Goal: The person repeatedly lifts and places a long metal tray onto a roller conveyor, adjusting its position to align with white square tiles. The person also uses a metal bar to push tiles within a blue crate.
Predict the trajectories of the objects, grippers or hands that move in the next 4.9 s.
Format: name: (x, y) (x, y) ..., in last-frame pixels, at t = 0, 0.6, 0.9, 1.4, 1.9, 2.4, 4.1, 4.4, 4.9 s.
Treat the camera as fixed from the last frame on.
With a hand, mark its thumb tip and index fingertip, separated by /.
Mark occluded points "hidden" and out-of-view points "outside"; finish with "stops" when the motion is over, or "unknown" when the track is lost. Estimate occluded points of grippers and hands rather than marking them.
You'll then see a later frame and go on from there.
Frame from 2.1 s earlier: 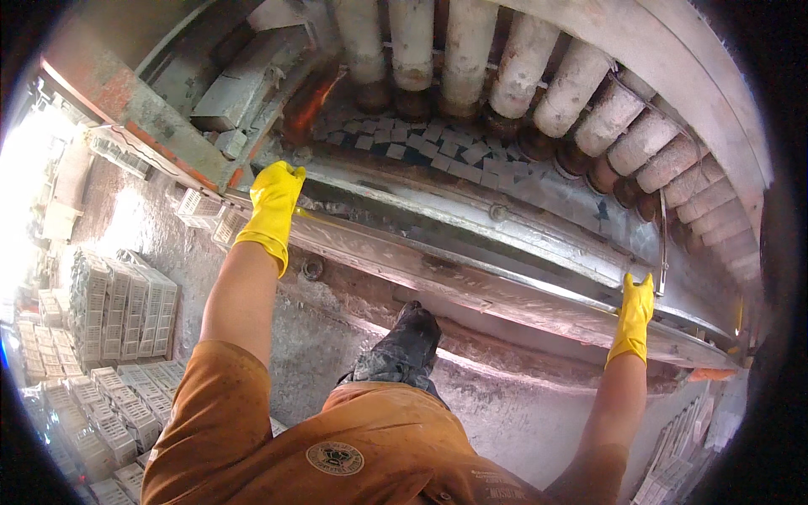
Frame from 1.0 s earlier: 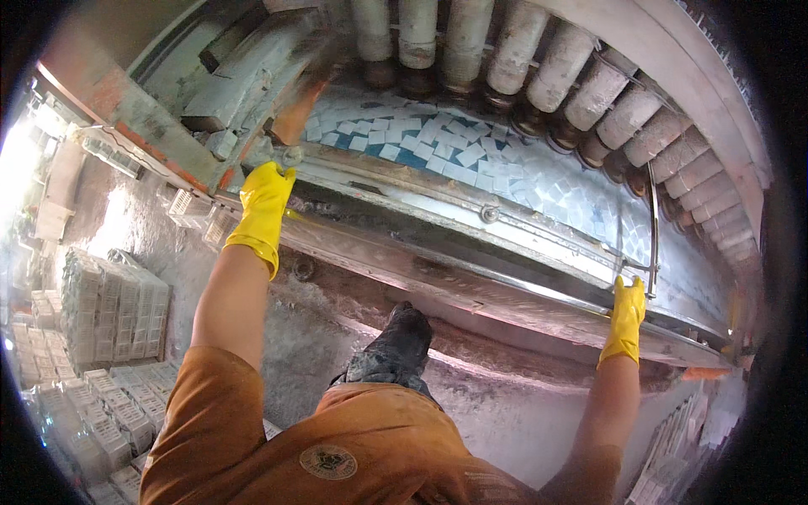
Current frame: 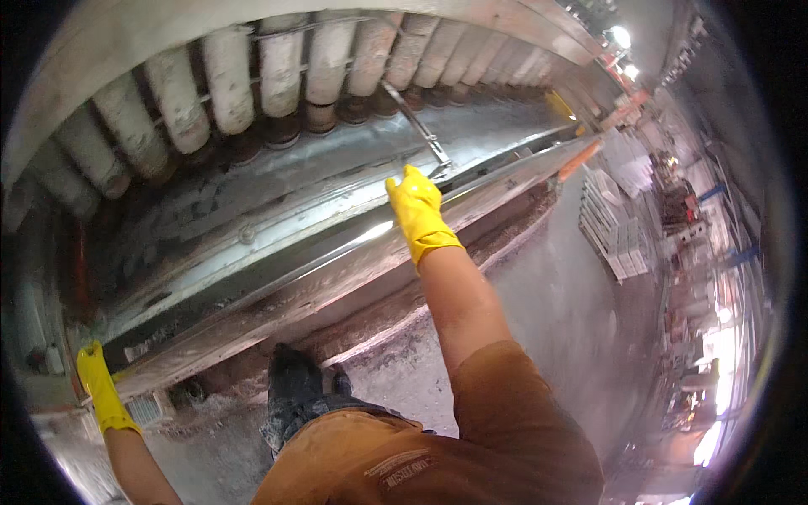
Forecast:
long metal tray: (256, 237) (250, 224) (249, 232) (238, 231) (236, 202) (265, 191) (265, 242) (255, 245) (245, 250)
left hand: (92, 342)/(89, 348) (89, 339)/(88, 349) (91, 340)/(87, 348) (88, 340)/(83, 348) (82, 319)/(79, 327) (77, 308)/(70, 313) (97, 346)/(97, 356) (101, 352)/(97, 360) (105, 352)/(101, 360)
right hand: (384, 181)/(406, 168) (383, 174)/(400, 167) (388, 172)/(408, 165) (389, 165)/(407, 158) (382, 152)/(401, 146) (375, 141)/(392, 137) (400, 177)/(406, 182) (396, 177)/(403, 181) (400, 177)/(416, 168)

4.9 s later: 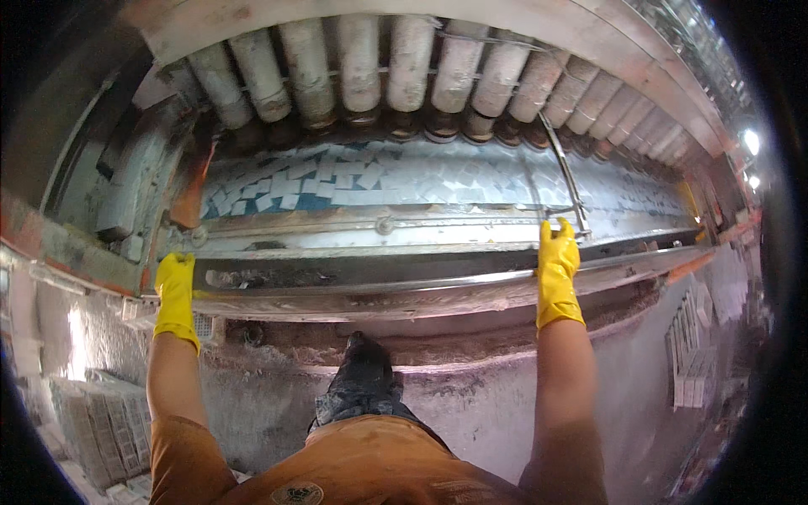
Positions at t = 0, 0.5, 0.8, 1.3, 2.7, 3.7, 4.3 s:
long metal tray: (384, 229) (379, 229) (378, 227) (383, 220) (355, 179) (380, 215) (382, 219)
left hand: (192, 252)/(182, 257) (192, 254)/(182, 259) (200, 251)/(190, 249) (283, 204)/(283, 194) (211, 202)/(206, 200) (220, 227)/(219, 206) (326, 228)/(321, 197)
right hand: (546, 222)/(561, 220) (546, 222)/(562, 221) (550, 217)/(562, 216) (523, 238)/(522, 238) (519, 188)/(521, 200) (528, 223)/(529, 240) (526, 240)/(529, 250)

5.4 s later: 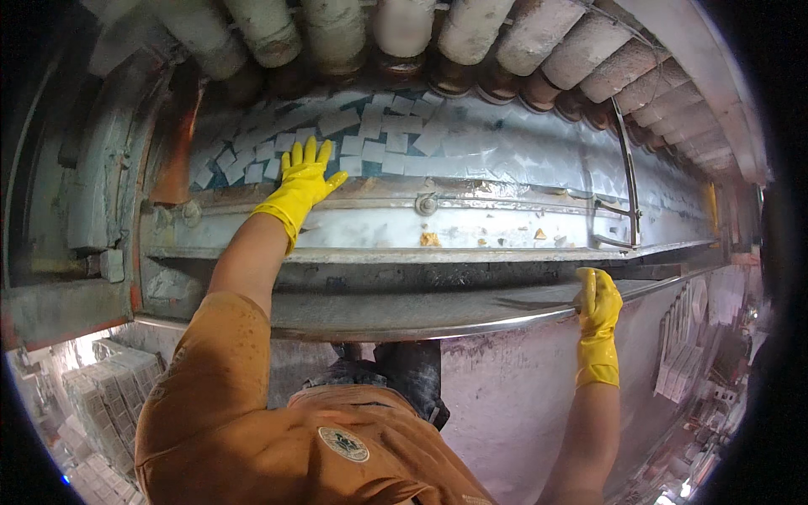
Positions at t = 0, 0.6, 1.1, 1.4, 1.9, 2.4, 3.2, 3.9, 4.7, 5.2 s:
long metal tray: (424, 210) (427, 208) (429, 211) (426, 209) (414, 208) (378, 217) (370, 175) (390, 207) (419, 223) (419, 236)
left hand: (342, 179)/(330, 143) (345, 151)/(335, 120) (360, 163)/(345, 132) (337, 190)/(336, 149) (177, 271)/(167, 249) (174, 247)/(161, 229) (176, 215)/(164, 202) (194, 196)/(187, 179) (232, 178)/(224, 172) (229, 175)/(220, 156)
right hand: (590, 272)/(583, 275) (588, 273)/(581, 276) (588, 274)/(582, 275) (590, 268)/(583, 272) (593, 255)/(586, 262) (548, 222)/(550, 234) (551, 186)/(558, 198) (539, 237)/(542, 237) (540, 278)/(542, 272) (538, 299)/(539, 293)

